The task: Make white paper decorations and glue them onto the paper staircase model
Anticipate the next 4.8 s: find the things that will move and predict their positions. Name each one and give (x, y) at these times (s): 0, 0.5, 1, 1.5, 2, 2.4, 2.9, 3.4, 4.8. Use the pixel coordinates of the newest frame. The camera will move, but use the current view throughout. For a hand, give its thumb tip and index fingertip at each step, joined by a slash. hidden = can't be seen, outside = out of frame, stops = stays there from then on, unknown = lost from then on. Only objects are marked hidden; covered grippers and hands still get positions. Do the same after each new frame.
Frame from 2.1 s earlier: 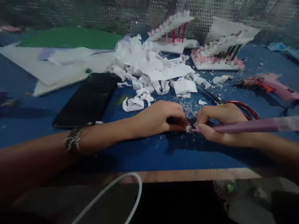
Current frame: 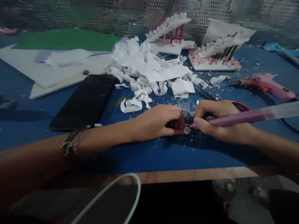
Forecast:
pink pen: (249, 116) (248, 113) (248, 110) (249, 109) (250, 111) (252, 113) (251, 123) (249, 133) (251, 122)
right hand: (194, 122)/(203, 126) (194, 124)/(202, 128) (195, 123)/(205, 128) (195, 119)/(204, 124) (195, 124)/(202, 129) (197, 121)/(205, 125) (194, 127)/(202, 131) (194, 130)/(201, 136) (195, 129)/(204, 133)

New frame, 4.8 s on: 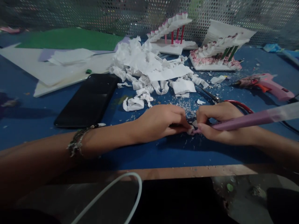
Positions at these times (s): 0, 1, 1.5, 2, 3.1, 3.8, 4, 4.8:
pink pen: (250, 120) (250, 110) (251, 113) (250, 117) (250, 132) (251, 117) (252, 114) (254, 109)
right hand: (196, 127)/(205, 131) (198, 122)/(208, 126) (197, 123)/(209, 127) (195, 127)/(205, 131) (198, 130)/(207, 134) (198, 126)/(206, 130) (198, 124)/(207, 127) (201, 123)/(210, 127)

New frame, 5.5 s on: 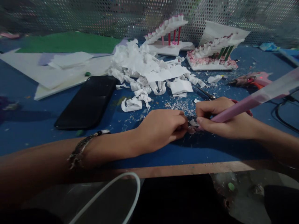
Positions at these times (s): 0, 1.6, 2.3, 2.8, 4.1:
pink pen: (249, 103) (209, 117) stops
small rolled white paper flower: (192, 129) (183, 104) (181, 110) (181, 110) (176, 98)
left hand: (185, 130)/(181, 131) (187, 101)/(190, 104) (184, 93)/(185, 87) (159, 65)/(179, 77) (173, 101)/(182, 92)
right hand: (197, 121)/(207, 125) (274, 87)/(281, 87) (259, 88)/(266, 94) (259, 89)/(266, 94) (262, 86)/(264, 81)

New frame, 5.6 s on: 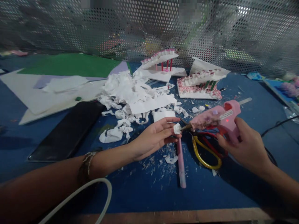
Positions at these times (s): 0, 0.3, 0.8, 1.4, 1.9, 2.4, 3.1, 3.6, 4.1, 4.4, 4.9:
small rolled white paper flower: (177, 129) (177, 129) (177, 129) (173, 118) (184, 83) hidden hidden hidden hidden hidden hidden
pink hot glue gun: (221, 118) (220, 118) (223, 117) (246, 121) (246, 125) stops
left hand: (176, 128)/(180, 120) (176, 129)/(180, 122) (176, 128)/(178, 121) (170, 117)/(173, 115) (184, 84)/(187, 79) (185, 92)/(189, 90) (191, 94)/(193, 91) (198, 95)/(197, 91) (198, 95)/(196, 92) (200, 95)/(196, 93) (200, 93)/(197, 93)
right hand: (217, 133)/(226, 131) (218, 132)/(227, 132) (217, 133)/(228, 130) (244, 133)/(254, 130) (236, 93)/(241, 84) (209, 85)/(210, 74) (209, 86)/(211, 72) (212, 84)/(211, 76) (213, 85)/(211, 77) stops

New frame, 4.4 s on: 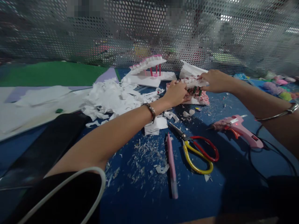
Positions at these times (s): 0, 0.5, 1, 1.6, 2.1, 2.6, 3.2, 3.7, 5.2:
pink hot glue gun: (235, 125) (235, 125) (235, 125) (235, 125) (234, 126) (233, 121) (231, 116) (245, 141) (245, 141)
paper staircase model with green pillars: (194, 86) (195, 86) (195, 85) (196, 87) (188, 92) stops
folded white paper strip: (156, 125) (156, 125) (156, 125) (156, 125) (156, 125) (156, 125) (158, 121) (154, 113) (176, 153)
left hand: (190, 99)/(187, 97) (190, 96)/(187, 96) (185, 96)/(190, 95) (181, 94)/(190, 94) (145, 129)/(136, 139) (159, 175)/(163, 166) (156, 128)/(157, 115) (146, 117)/(149, 111) (175, 165)/(177, 149)
right hand: (201, 88)/(201, 80) (201, 89)/(199, 81) (200, 89)/(201, 79) (204, 82)/(199, 73) (234, 137)/(237, 124) unknown

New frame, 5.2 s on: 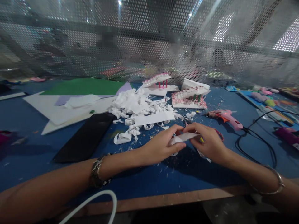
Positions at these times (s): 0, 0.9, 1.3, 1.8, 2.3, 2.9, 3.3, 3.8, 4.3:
folded white paper strip: (184, 138) (175, 134) (183, 135) (180, 124) (189, 126) (192, 128) (191, 128) (187, 133) (185, 113)
left hand: (184, 143)/(184, 135) (164, 122)/(165, 107) (184, 132)/(183, 131) (156, 116)/(156, 122) (174, 134)/(171, 126) (133, 82)/(132, 89) (130, 74)/(129, 76) (183, 141)/(179, 136) (184, 120)/(184, 120)
right hand: (190, 139)/(184, 134) (190, 132)/(188, 132) (187, 130)/(187, 131) (196, 123)/(196, 124) (195, 121)/(195, 122) (204, 119)/(203, 118) (204, 117)/(198, 115) (186, 133)/(182, 122) (188, 117)/(188, 115)

